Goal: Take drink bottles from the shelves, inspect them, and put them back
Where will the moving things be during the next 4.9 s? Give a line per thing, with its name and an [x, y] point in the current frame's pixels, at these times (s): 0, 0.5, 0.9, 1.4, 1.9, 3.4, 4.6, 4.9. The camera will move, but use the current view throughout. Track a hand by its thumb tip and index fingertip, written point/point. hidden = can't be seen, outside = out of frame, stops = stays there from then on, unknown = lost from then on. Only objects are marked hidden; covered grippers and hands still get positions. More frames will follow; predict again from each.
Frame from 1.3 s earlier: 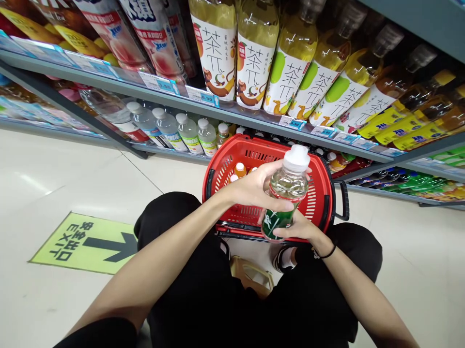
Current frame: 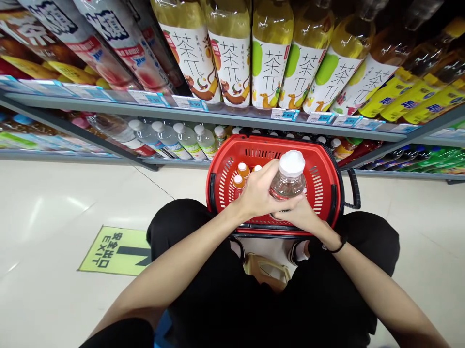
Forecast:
green-label clear bottle with white cap: [288, 185] [287, 187] [288, 187] [288, 186] [288, 186] [285, 187] [285, 185] [271, 182]
left hand: [301, 200]/[290, 174] [300, 205]/[288, 175] [300, 205]/[288, 176] [302, 206]/[288, 175] [298, 202]/[284, 177] [295, 200]/[284, 176] [296, 194]/[286, 171] [278, 195]/[276, 170]
right hand: [274, 211]/[269, 197] [272, 212]/[269, 198] [271, 212]/[270, 195] [271, 212]/[269, 196] [272, 213]/[270, 200] [272, 213]/[270, 204] [268, 210]/[268, 199] [267, 205]/[270, 187]

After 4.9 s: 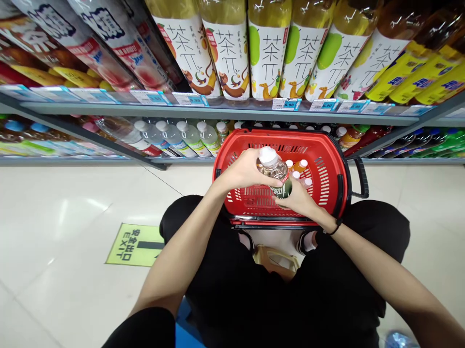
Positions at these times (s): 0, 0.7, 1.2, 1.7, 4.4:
green-label clear bottle with white cap: [275, 174] [259, 190] [254, 188] [250, 188] [364, 215]
left hand: [282, 186]/[280, 162] [263, 195]/[264, 185] [256, 194]/[254, 186] [249, 189]/[245, 184] [375, 141]/[333, 94]
right hand: [272, 197]/[275, 180] [299, 199]/[303, 199] [297, 198]/[298, 193] [296, 202]/[297, 198] [309, 151]/[296, 161]

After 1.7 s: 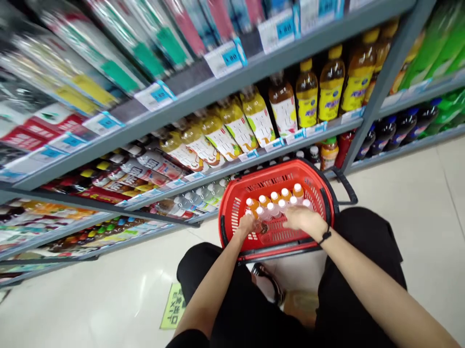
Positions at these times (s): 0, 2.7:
left hand: [257, 225]/[254, 220] [229, 184]/[210, 170]
right hand: [286, 226]/[290, 221] [275, 180]/[272, 190]

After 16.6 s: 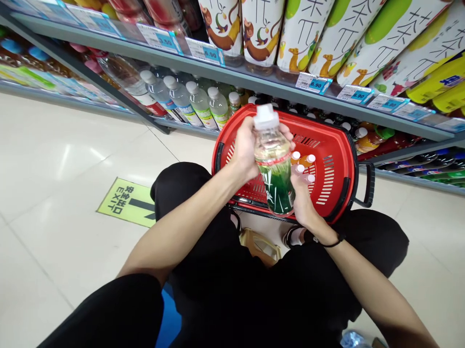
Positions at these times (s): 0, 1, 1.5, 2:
green-label clear bottle with white cap: [274, 164] [289, 158] [272, 153] [285, 176]
left hand: [258, 112]/[284, 124] [270, 101]/[285, 111] unknown

